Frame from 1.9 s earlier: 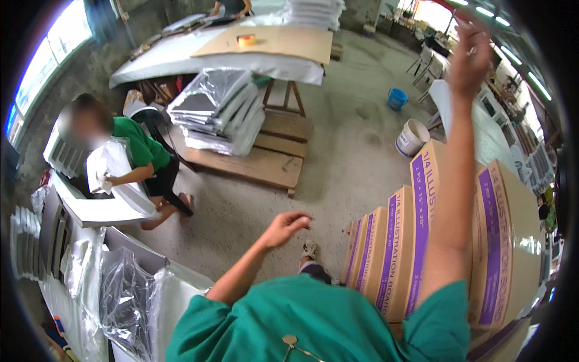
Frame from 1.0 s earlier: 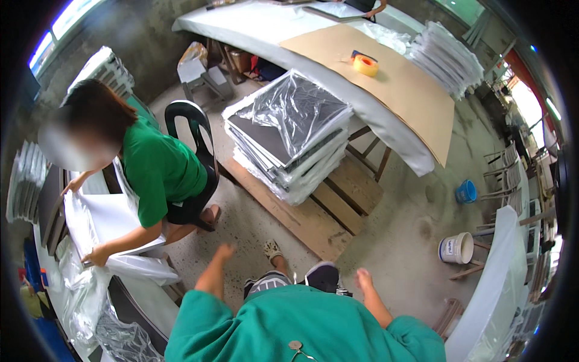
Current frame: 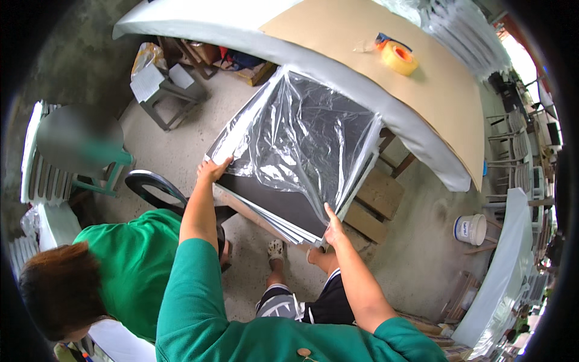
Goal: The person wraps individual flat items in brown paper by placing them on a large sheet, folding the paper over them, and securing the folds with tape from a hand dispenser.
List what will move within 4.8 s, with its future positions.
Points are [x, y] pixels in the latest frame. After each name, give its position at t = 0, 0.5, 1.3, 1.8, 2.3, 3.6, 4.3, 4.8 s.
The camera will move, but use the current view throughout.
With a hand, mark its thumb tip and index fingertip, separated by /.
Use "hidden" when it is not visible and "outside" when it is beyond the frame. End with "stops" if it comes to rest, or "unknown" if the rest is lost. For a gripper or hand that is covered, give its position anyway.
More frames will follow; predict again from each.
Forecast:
plastic-wrapped bundle of black boards: [297, 149] [304, 154] [326, 190] [468, 45] [495, 76] [478, 125] [450, 74] [439, 69]
orange and blue tape dispenser with tape roll: [397, 55] [397, 55] [397, 55] [397, 55] [397, 55] [397, 55] [402, 53] [285, 20]
left hand: [231, 160]/[204, 160] [243, 205]/[232, 206] [250, 218]/[251, 224] [400, 65]/[387, 60] [451, 24]/[436, 15] [425, 72]/[411, 73] [423, 70]/[413, 64] [300, 32]/[288, 23]
right hand: [326, 202]/[319, 205] [343, 212]/[343, 216] [369, 243]/[381, 244] [534, 137]/[531, 127] [521, 126]/[517, 120] [489, 155]/[481, 151] [473, 111]/[469, 132] [469, 108]/[467, 129]

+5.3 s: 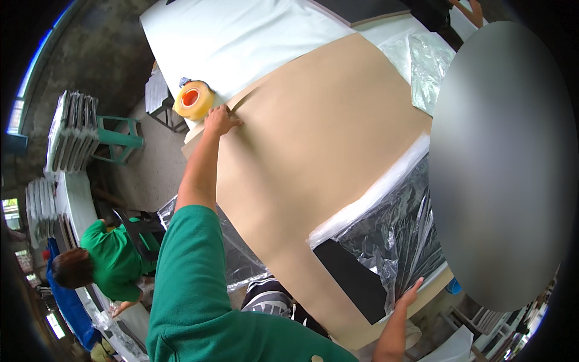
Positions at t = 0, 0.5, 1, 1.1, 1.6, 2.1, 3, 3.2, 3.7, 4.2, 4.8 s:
plastic-wrapped bundle of black boards: [387, 237] [387, 237] [387, 237] [387, 237] [400, 255] [361, 305] [395, 274] [395, 274] [395, 274] hidden hidden
brown wrapping paper sheet: [312, 167] [323, 167] [336, 178] [324, 195] [378, 229] [385, 251] [394, 243] [382, 230] [382, 240] [385, 235] [383, 219]
left hand: [240, 123]/[226, 111] [247, 127]/[233, 112] [274, 170]/[273, 169] [290, 202]/[284, 200] [342, 319]/[340, 310] [371, 327]/[373, 319] [358, 300]/[353, 294] [357, 298]/[353, 292] [356, 174]/[357, 158] [368, 198]/[376, 179] [383, 236]/[397, 224]
right hand: [422, 278]/[409, 286] [420, 278]/[406, 288] [422, 272]/[410, 278] [419, 271]/[413, 274] [391, 278]/[395, 273] [381, 280]/[391, 280] [407, 300]/[407, 305] [408, 311]/[409, 311] [425, 304]/[422, 294] [395, 259]/[397, 244] [380, 245]/[392, 232]

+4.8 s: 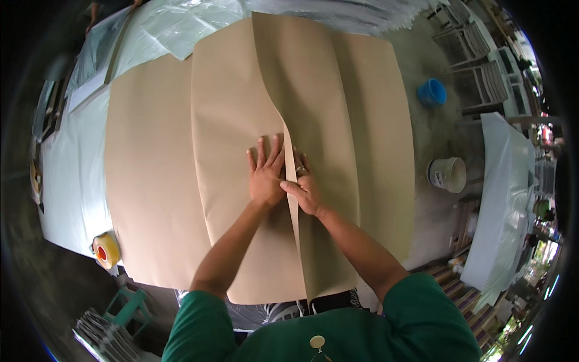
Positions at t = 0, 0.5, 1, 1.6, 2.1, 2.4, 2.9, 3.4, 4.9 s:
orange and blue tape dispenser with tape roll: [105, 250] [105, 250] [105, 250] [105, 250] [106, 255] [108, 259] [222, 198] [271, 205] [284, 287]
brown wrapping paper sheet: [276, 154] [274, 154] [278, 144] [262, 147] [275, 168] [269, 168] [285, 151] [281, 161] [276, 165]
left hand: [282, 171]/[281, 147] [205, 178]/[196, 168] [263, 139]/[255, 117] [293, 145]/[282, 121] [97, 226]/[94, 247] [105, 237]/[96, 254] [231, 220]/[179, 206] [294, 222]/[260, 206] [300, 284]/[287, 280]
right hand: [281, 186]/[282, 160] [282, 187]/[285, 165] [287, 164]/[290, 165] [296, 167]/[299, 173] [290, 177]/[297, 178] [291, 182]/[292, 174] [287, 176]/[282, 138] [279, 153]/[279, 166] [249, 133]/[246, 105]

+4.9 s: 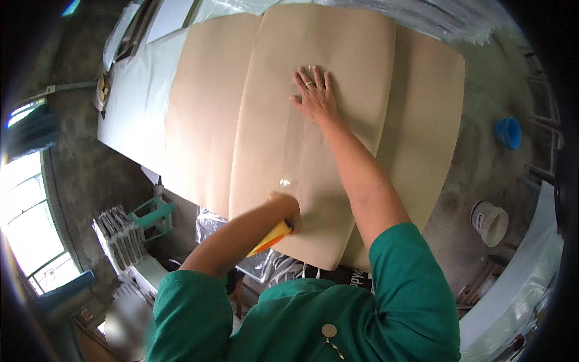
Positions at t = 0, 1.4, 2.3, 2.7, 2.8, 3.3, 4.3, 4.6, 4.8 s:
orange and blue tape dispenser with tape roll: [273, 235] [203, 135] [203, 135] [203, 135] [203, 135] [203, 135] [203, 135] [203, 119] [225, 130]
brown wrapping paper sheet: [309, 131] [316, 162] [313, 166] [319, 152] [320, 149] [326, 162] [338, 154] [336, 147] [353, 154]
left hand: [286, 239]/[280, 232] [251, 224]/[252, 210] [305, 233]/[309, 210] [329, 221]/[343, 203] [336, 219]/[353, 204] [303, 223]/[317, 214] [289, 186]/[285, 181] [211, 127]/[191, 116] [223, 134]/[217, 119]
right hand: [293, 96]/[296, 72] [370, 251]/[387, 235] [347, 236]/[373, 225] [357, 224]/[386, 213] [353, 226]/[380, 225] [343, 249]/[332, 261] [355, 219]/[404, 214] [359, 217]/[407, 212] [357, 218]/[406, 208]

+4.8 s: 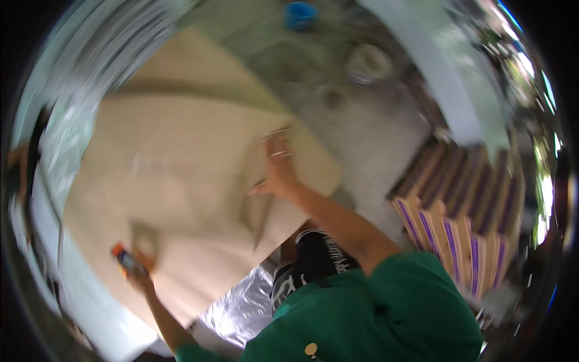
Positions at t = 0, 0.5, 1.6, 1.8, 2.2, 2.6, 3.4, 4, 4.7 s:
orange and blue tape dispenser with tape roll: [132, 260] [243, 138] [183, 275] [156, 281] [140, 273] stops
brown wrapping paper sheet: [190, 167] [187, 179] [199, 163] [187, 163] [170, 169] [225, 144] [191, 171] [201, 175] [197, 179]
left hand: [133, 263]/[122, 259] [271, 116]/[256, 110] [194, 276]/[177, 265] [171, 275]/[147, 279] [136, 215]/[152, 226] [179, 160]/[160, 158] [160, 254]/[160, 236] [219, 254]/[185, 252] [222, 255]/[233, 246]
right hand: [253, 193]/[265, 140] [243, 193]/[262, 143] [245, 151]/[259, 121] [247, 131]/[258, 119] [278, 186]/[281, 170] [216, 176]/[203, 163] [242, 118]/[239, 109] [275, 136]/[264, 108] [306, 149]/[301, 157]

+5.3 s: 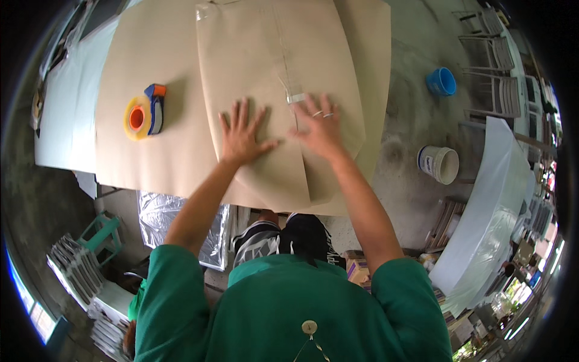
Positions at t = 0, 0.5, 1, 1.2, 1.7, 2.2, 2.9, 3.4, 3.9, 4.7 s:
orange and blue tape dispenser with tape roll: [145, 113] [145, 113] [145, 113] [145, 113] [145, 113] [145, 113] [145, 113] [155, 94] [318, 105] [214, 123]
brown wrapping paper sheet: [280, 95] [275, 87] [277, 82] [283, 81] [285, 81] [283, 79] [276, 76] [286, 77] [279, 83] [284, 74]
left hand: [272, 142]/[260, 110] [248, 169]/[242, 142] [299, 145]/[315, 124] [301, 147]/[316, 125] [302, 143]/[318, 122] [239, 175]/[252, 159] [238, 134]/[231, 135] [161, 97]/[160, 76] [338, 121]/[343, 101] [212, 154]/[210, 147]
right hand: [297, 134]/[301, 107] [318, 153]/[315, 125] [338, 142]/[334, 119] [344, 145]/[368, 125] [303, 187]/[293, 200] [314, 140]/[302, 161] [267, 146]/[321, 127] [268, 144]/[312, 112] [267, 139]/[314, 120] [318, 119]/[345, 103]

